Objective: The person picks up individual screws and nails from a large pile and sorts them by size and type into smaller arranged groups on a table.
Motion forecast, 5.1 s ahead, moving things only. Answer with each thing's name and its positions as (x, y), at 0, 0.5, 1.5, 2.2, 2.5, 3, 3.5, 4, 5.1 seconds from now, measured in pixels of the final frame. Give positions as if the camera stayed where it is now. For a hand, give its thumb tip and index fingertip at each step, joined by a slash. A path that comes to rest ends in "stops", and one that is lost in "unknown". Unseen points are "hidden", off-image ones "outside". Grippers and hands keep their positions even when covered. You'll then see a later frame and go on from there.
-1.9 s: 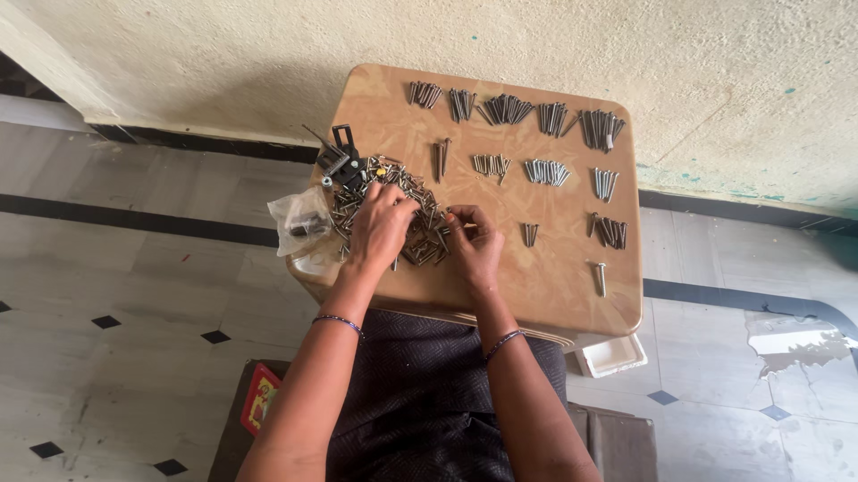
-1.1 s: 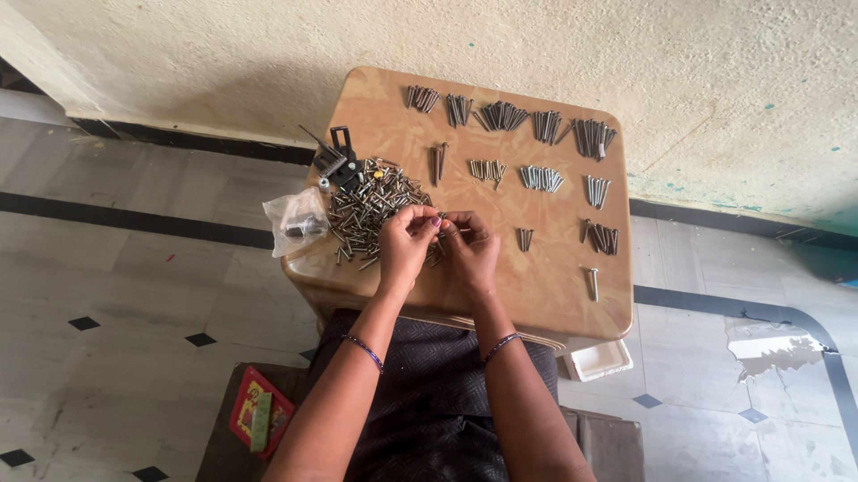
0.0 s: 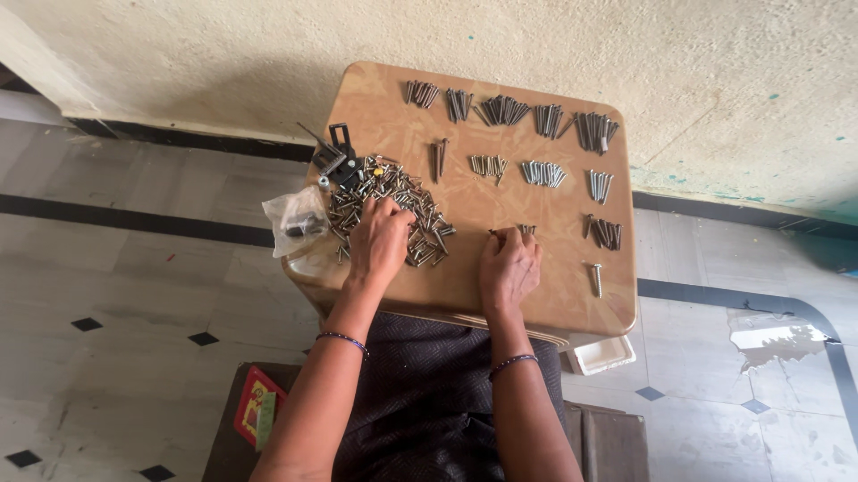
short dark screw: hidden (417, 217) (486, 228) stops
left hand: (405, 225)/(410, 222) (419, 217)/(417, 214) (477, 244)/(480, 230) (486, 233)/(492, 218) (486, 231)/(488, 221) (486, 230)/(491, 224) (459, 218)/(466, 206) (460, 236)/(478, 225) (412, 231)/(418, 218)
right hand: (493, 238)/(500, 238) (492, 236)/(498, 232) (501, 250)/(496, 234) (502, 248)/(499, 235) (503, 254)/(498, 237) (503, 255)/(498, 236) (500, 252)/(496, 237) (501, 257)/(492, 236) (487, 236)/(494, 239)

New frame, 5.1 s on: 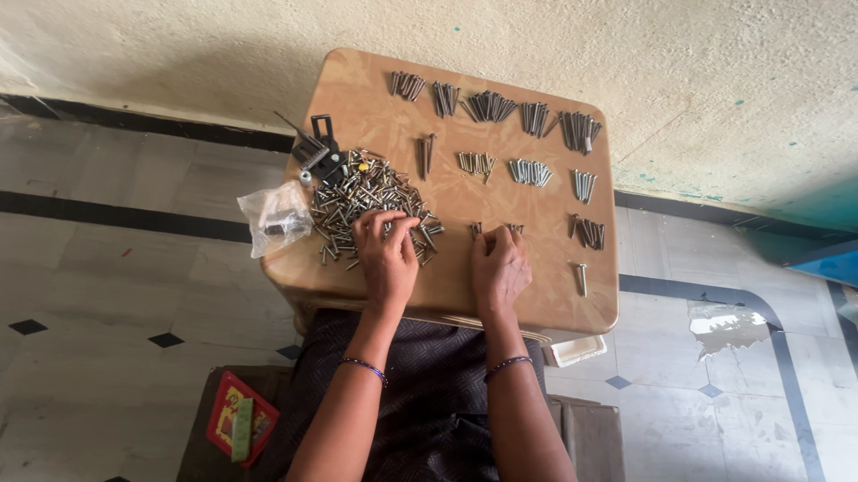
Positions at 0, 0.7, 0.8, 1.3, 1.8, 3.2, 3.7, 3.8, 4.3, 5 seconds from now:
short brownish screw: hidden (464, 241) (466, 242) (494, 231) (485, 229) hidden hidden hidden (482, 226) (482, 226)
short metal screw: hidden hidden hidden hidden hidden (433, 182) (428, 188) (434, 199) (475, 249) (484, 223)
left hand: (406, 233)/(415, 221) (434, 246)/(446, 217) (433, 234)/(440, 209) (434, 240)/(433, 209) (440, 236)/(428, 202) (381, 217)/(368, 191) (380, 216)/(371, 194) (381, 216)/(379, 201) (468, 247)/(469, 237) (474, 223)/(473, 218)
right hand: (481, 238)/(487, 242) (491, 243)/(493, 239) (481, 247)/(483, 240) (499, 235)/(504, 239) (490, 231)/(494, 239) (436, 186)/(438, 180) (436, 192)/(437, 189) (438, 204)/(436, 201) (478, 256)/(480, 250) (489, 228)/(493, 226)

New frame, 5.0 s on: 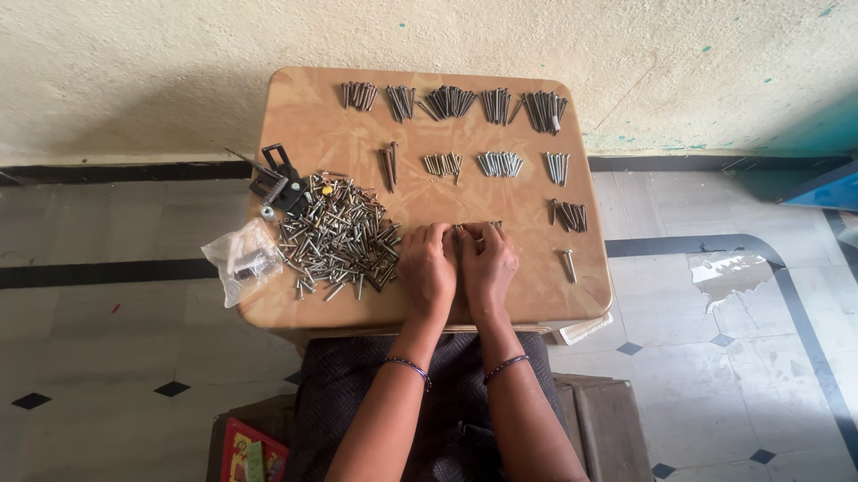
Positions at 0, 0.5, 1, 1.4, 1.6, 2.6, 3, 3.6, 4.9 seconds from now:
dark medium screw: hidden hidden hidden hidden hidden hidden hidden (346, 225) (555, 241)
left hand: (448, 233)/(446, 228) (442, 237)/(444, 228) (452, 242)/(444, 222) (446, 244)/(445, 237) (387, 269)/(384, 264) (371, 262)/(367, 264) (386, 241)/(378, 234) (349, 224)/(347, 219) (445, 260)/(445, 252)
right hand: (465, 233)/(469, 230) (468, 234)/(469, 228) (475, 244)/(472, 225) (479, 240)/(481, 221) (477, 241)/(476, 222) (424, 269)/(417, 259) (427, 264)/(424, 260) (429, 260)/(426, 252) (549, 238)/(555, 235)

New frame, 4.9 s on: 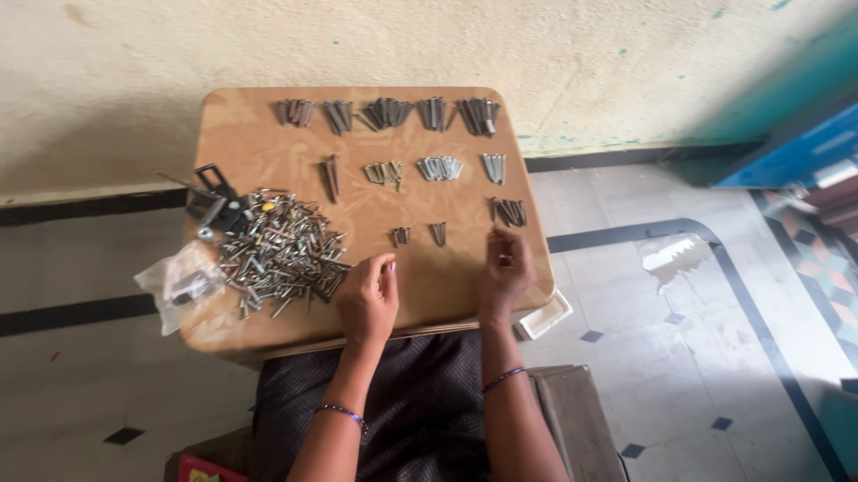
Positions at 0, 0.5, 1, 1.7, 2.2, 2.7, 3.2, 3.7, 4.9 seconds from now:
dark medium screw: (499, 237) (525, 218) (513, 206) hidden hidden hidden hidden hidden hidden
left hand: (391, 264)/(390, 256) (392, 266)/(391, 258) (393, 267)/(393, 259) (394, 267)/(392, 261) (393, 266)/(392, 262) (285, 282)/(286, 276) (281, 278)/(278, 270) (266, 244)/(265, 235) (278, 228)/(276, 226)
right hand: (493, 235)/(498, 231) (524, 221)/(534, 214) (516, 210)/(510, 194) (486, 219)/(488, 201) (468, 218)/(469, 201) (355, 262)/(342, 249) (334, 275)/(324, 262) (338, 263)/(332, 254) (341, 259)/(337, 253)

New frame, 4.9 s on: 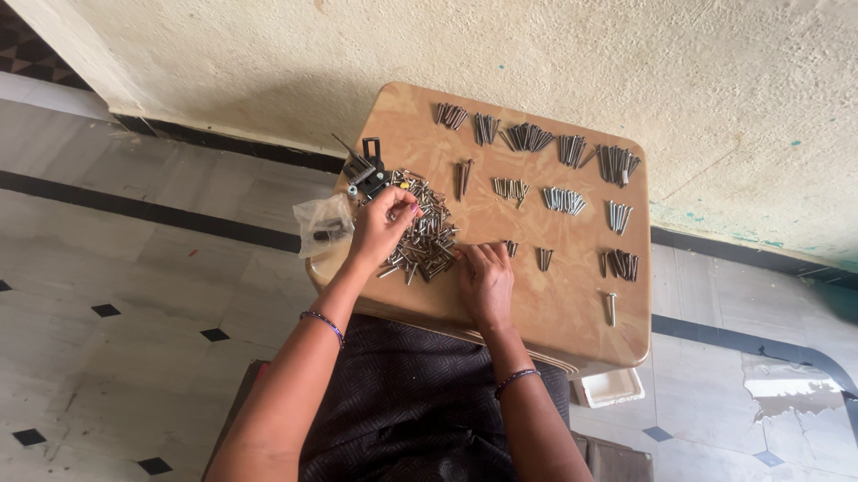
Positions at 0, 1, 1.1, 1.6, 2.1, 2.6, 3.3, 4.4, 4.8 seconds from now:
long thin nail: (410, 208) (477, 250) (481, 243) (511, 231) (501, 234) (525, 240) (608, 175) hidden hidden
left hand: (417, 208)/(416, 206) (458, 262)/(457, 257) (466, 259)/(465, 254) (497, 253)/(498, 243) (495, 260)/(476, 230) (503, 260)/(491, 228) (520, 267)/(527, 242) (521, 271)/(527, 252) (521, 259)/(523, 248)
right hand: (460, 253)/(459, 246) (482, 253)/(504, 231) (476, 254)/(507, 229) (509, 254)/(504, 250) (505, 256)/(502, 251) (525, 244)/(526, 242) (605, 184)/(606, 187) (609, 172)/(603, 164) (604, 194)/(604, 186)

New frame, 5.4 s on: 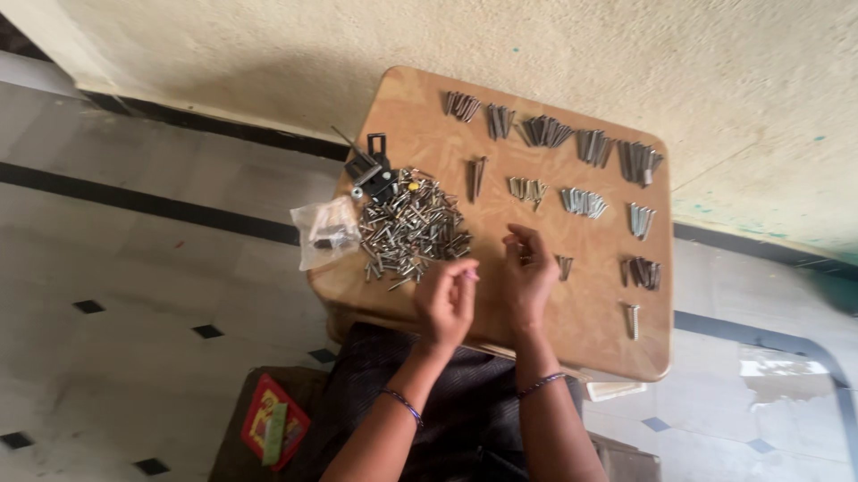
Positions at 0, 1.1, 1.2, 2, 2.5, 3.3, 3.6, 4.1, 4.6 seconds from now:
dark rusty screw: hidden hidden hidden (457, 249) (461, 252) (588, 282) (631, 292) (619, 276) hidden
left hand: (468, 270)/(471, 263) (407, 250)/(408, 242) (407, 250)/(408, 243) (427, 241)/(428, 234) (434, 254)/(438, 240) (507, 278)/(516, 271) (531, 294)/(545, 287) (532, 296)/(542, 288) (495, 276)/(502, 272)
right hand: (513, 238)/(513, 227) (461, 266)/(445, 246) (464, 266)/(448, 247) (463, 259)/(459, 248) (462, 259)/(465, 252) (584, 286)/(591, 284) (633, 294)/(640, 294) (624, 283)/(631, 285) (527, 272)/(530, 269)

